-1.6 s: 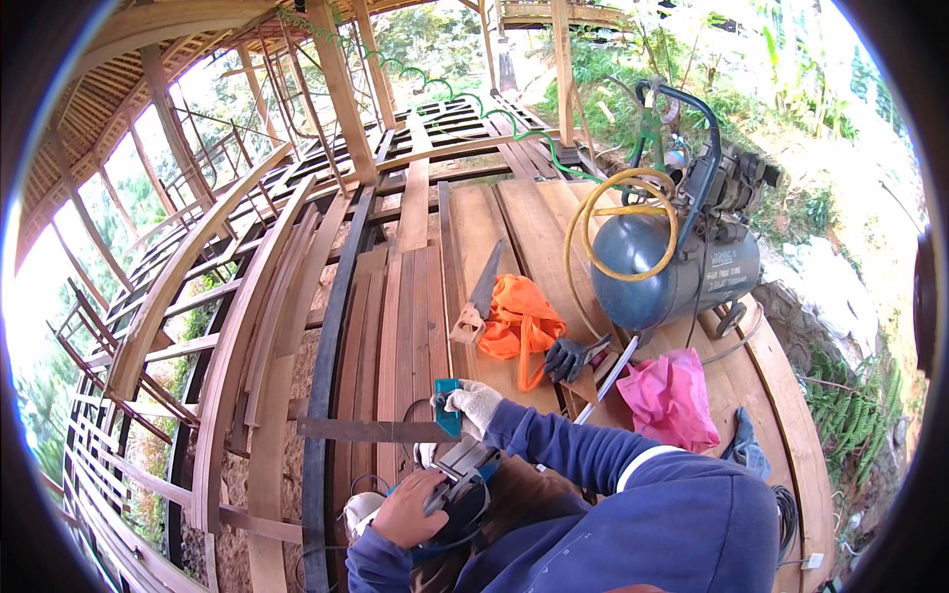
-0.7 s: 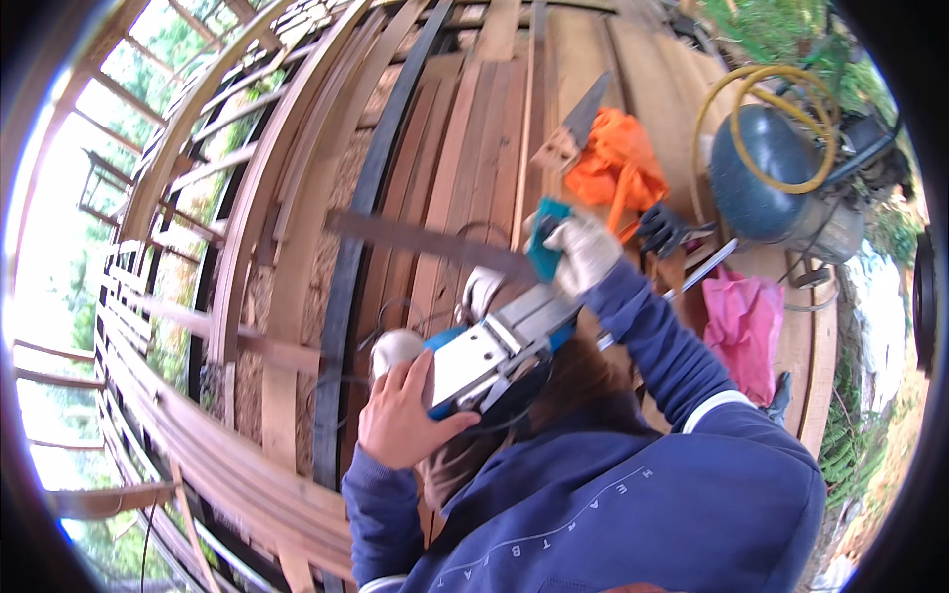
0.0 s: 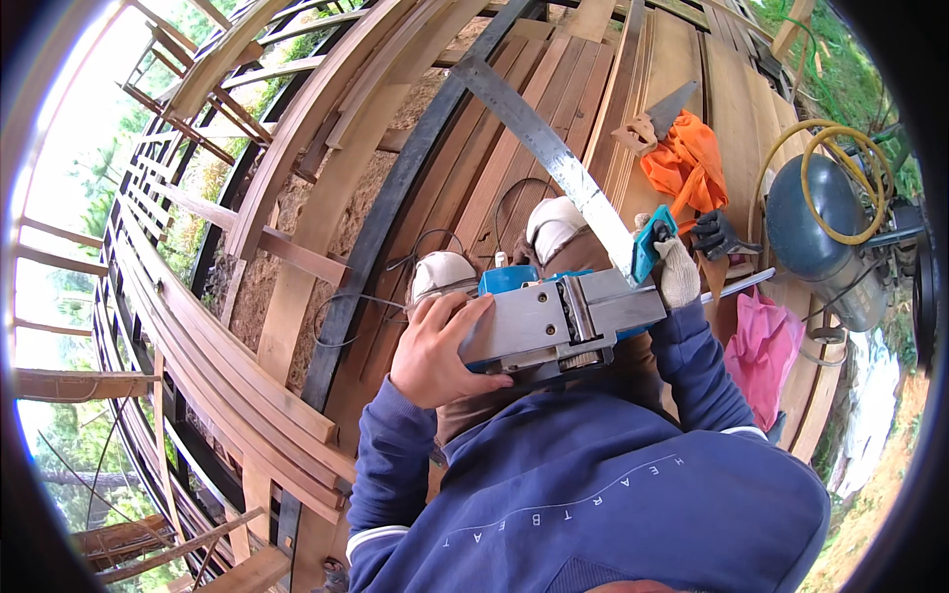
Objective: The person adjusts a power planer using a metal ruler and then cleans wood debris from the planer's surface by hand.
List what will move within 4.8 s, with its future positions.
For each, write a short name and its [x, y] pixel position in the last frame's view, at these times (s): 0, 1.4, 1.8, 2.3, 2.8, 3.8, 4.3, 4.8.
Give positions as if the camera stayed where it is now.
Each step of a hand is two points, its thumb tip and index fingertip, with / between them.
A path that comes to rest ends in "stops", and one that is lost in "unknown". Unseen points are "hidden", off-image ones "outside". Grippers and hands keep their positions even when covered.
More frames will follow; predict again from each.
metal square ruler with teal handle: [564, 166] [550, 200] [548, 203] [550, 202] [550, 202] [551, 201] [550, 201] [562, 190]
left hand: [501, 380]/[487, 296] [576, 333]/[551, 260] [570, 320]/[552, 260] [550, 282]/[549, 268] [552, 283]/[554, 267] [548, 286]/[552, 268] [550, 286]/[553, 269] [557, 298]/[560, 268]
right hand: [655, 243]/[641, 219] [640, 248]/[629, 225] [638, 247]/[629, 238] [636, 246]/[627, 236] [636, 247]/[627, 233] [634, 248]/[628, 242] [634, 246]/[627, 240] [642, 243]/[634, 219]

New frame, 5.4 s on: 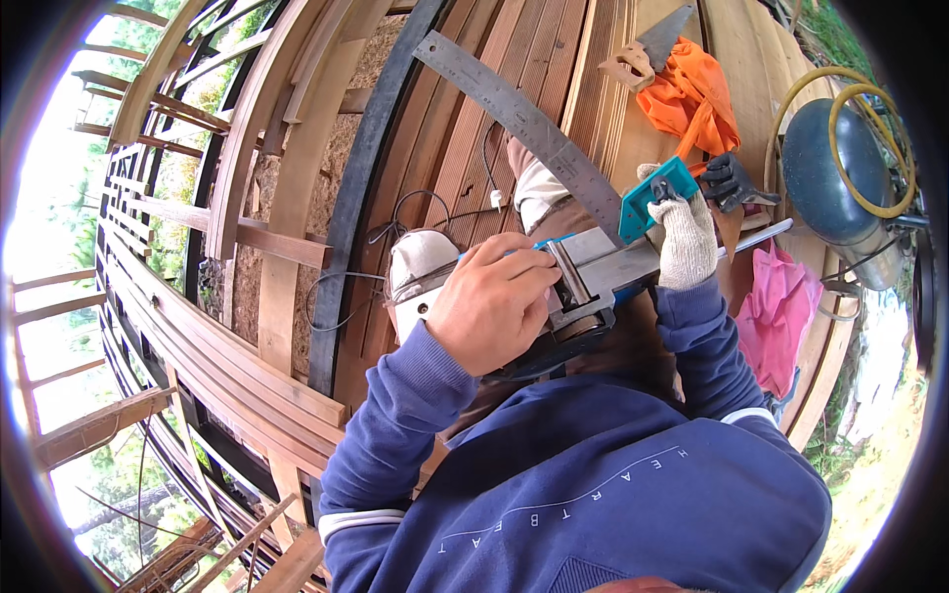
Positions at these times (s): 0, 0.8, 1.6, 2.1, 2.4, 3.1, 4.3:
left hand: [538, 293]/[552, 274] [543, 271]/[537, 241] [539, 241]/[532, 241] [541, 247]/[530, 231] [574, 297]/[545, 227] [571, 291]/[565, 256] [571, 293]/[550, 232]
right hand: [658, 202]/[654, 169] [651, 200]/[642, 171] [648, 203]/[638, 172] stops

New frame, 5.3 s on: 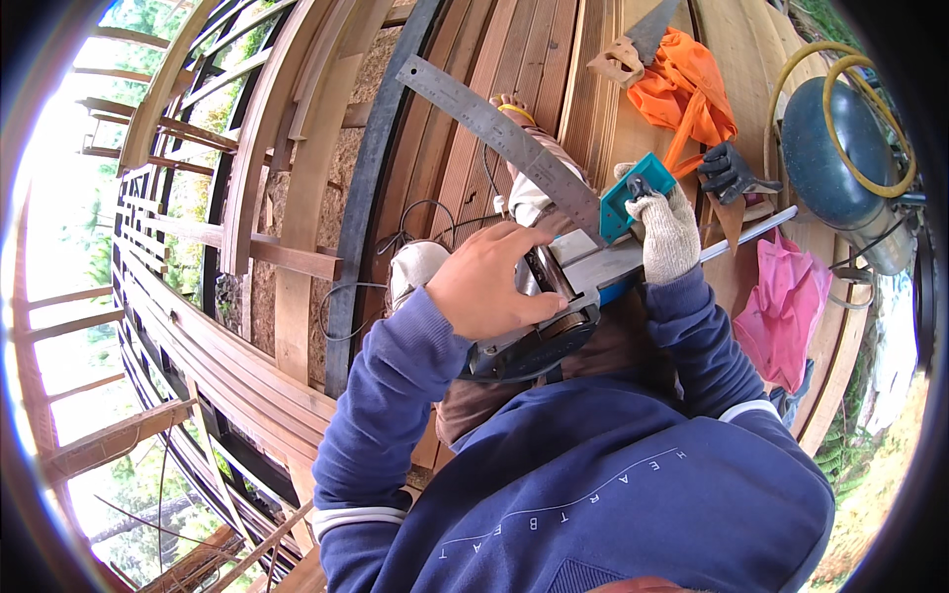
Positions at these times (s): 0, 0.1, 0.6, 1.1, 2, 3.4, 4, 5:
blue and silver power planer: [537, 323] [537, 323] [538, 325] [538, 325] [536, 322] [540, 306] [531, 305] [533, 302]
left hand: [552, 301]/[543, 239] [554, 300]/[543, 242] [557, 298]/[541, 250] [561, 302]/[538, 249] [560, 299]/[541, 242] [534, 314]/[536, 268] [547, 333]/[562, 289] [539, 317]/[558, 289]
right hand: [635, 201]/[623, 172] [635, 200]/[623, 171] [633, 200]/[622, 173] [635, 200]/[623, 172] [634, 201]/[622, 174] [637, 199]/[626, 170] [653, 209]/[645, 186] [646, 205]/[637, 179]

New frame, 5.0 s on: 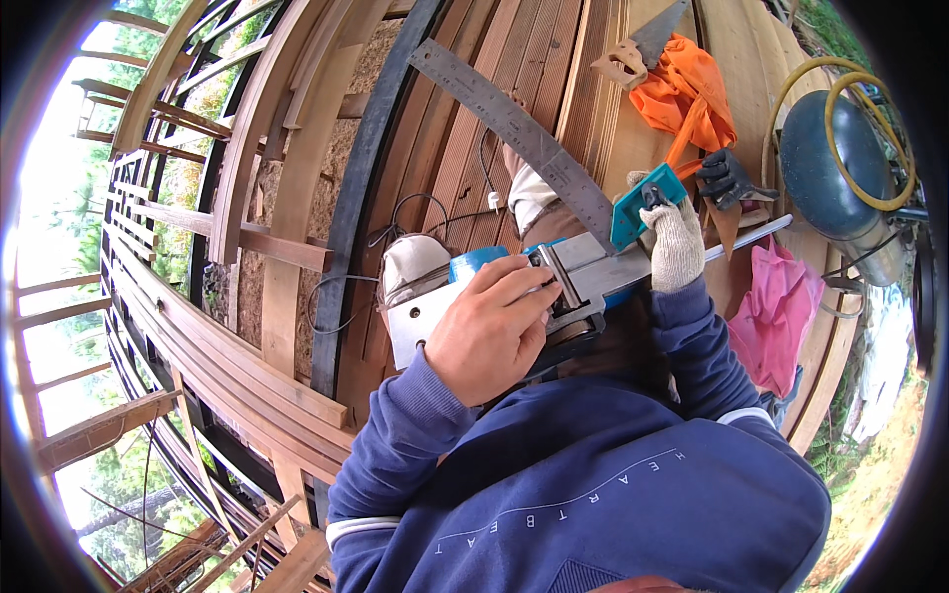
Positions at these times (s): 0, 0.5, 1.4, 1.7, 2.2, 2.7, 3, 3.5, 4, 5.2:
metal square ruler with teal handle: [538, 145] [538, 143] [524, 152] [519, 156] [521, 147] [529, 139] [540, 129] [542, 120] [545, 123] [537, 133]
left hand: [538, 314]/[557, 286] [527, 295]/[537, 268] [545, 290]/[556, 282] [541, 287]/[550, 282] [544, 284]/[552, 277] [524, 248]/[526, 237] [541, 235]/[537, 236] [549, 235]/[542, 235] [540, 238]/[529, 236] [516, 266]/[542, 257]
right hand: [646, 206]/[638, 180] [644, 204]/[637, 176] [617, 205]/[613, 173] [612, 204]/[609, 174] [622, 205]/[615, 177] [639, 200]/[631, 169] [647, 198]/[642, 167] [656, 191]/[650, 165] [653, 195]/[648, 163] [643, 203]/[636, 169]

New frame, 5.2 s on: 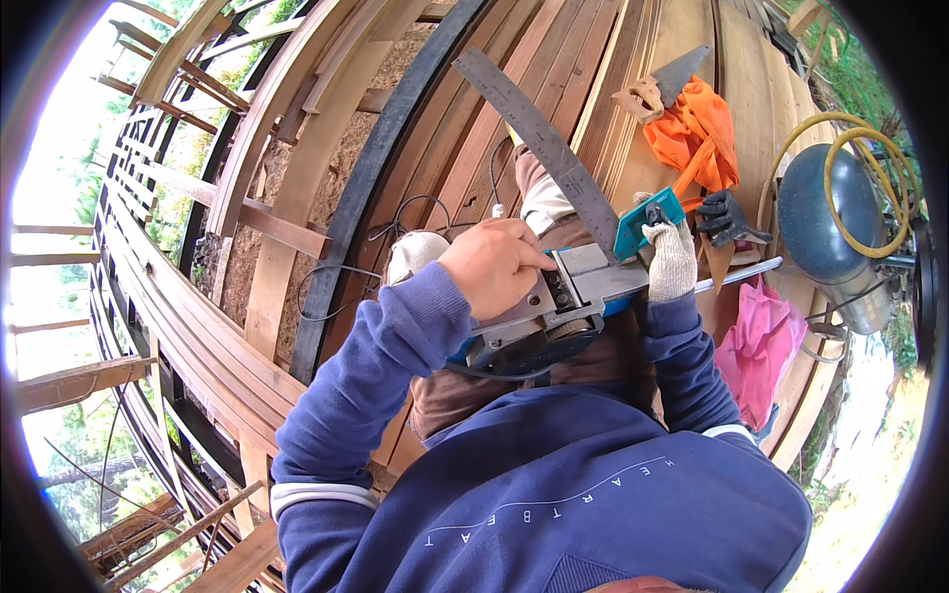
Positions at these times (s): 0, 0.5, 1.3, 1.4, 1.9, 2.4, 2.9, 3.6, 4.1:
blue and silver power planer: [534, 307] [531, 305] [535, 314] [535, 317] [535, 315] [532, 314] [533, 314] [514, 290] [508, 290]
metal square ruler with teal handle: [556, 151] [556, 151] [556, 152] [556, 151] [556, 150] [555, 151] [555, 152] [550, 152] [500, 173]
left hand: [523, 271]/[547, 267] [543, 262]/[534, 257] [554, 293]/[547, 286] [557, 296]/[549, 288] [557, 297]/[557, 288] [558, 294]/[555, 286] [553, 298]/[554, 287] [562, 359]/[592, 327] [559, 353]/[583, 328]
right hand: [646, 229]/[643, 198] [646, 227]/[645, 198] [646, 226]/[644, 198] [645, 225]/[644, 197] [645, 225]/[643, 197] [645, 226]/[641, 198] [644, 224]/[641, 198] [647, 221]/[642, 191] [634, 185]/[619, 159]

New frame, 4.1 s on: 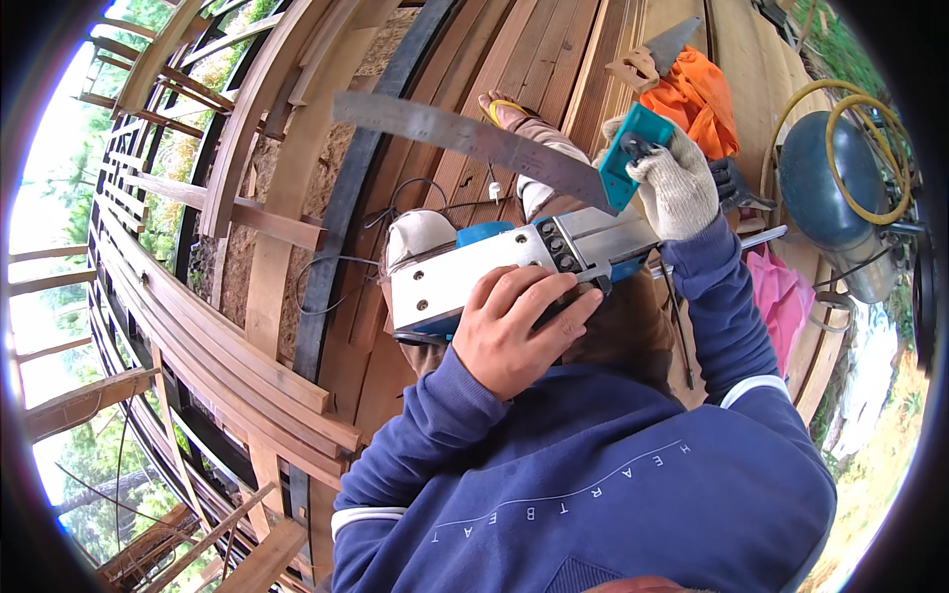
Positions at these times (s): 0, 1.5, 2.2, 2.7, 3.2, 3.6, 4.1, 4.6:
metal square ruler with teal handle: [497, 144] [445, 239] stops
left hand: [571, 328]/[595, 300] [573, 323]/[579, 286] [575, 324]/[586, 288] unknown
right hand: [638, 150]/[620, 123] [531, 156]/[502, 151] stops

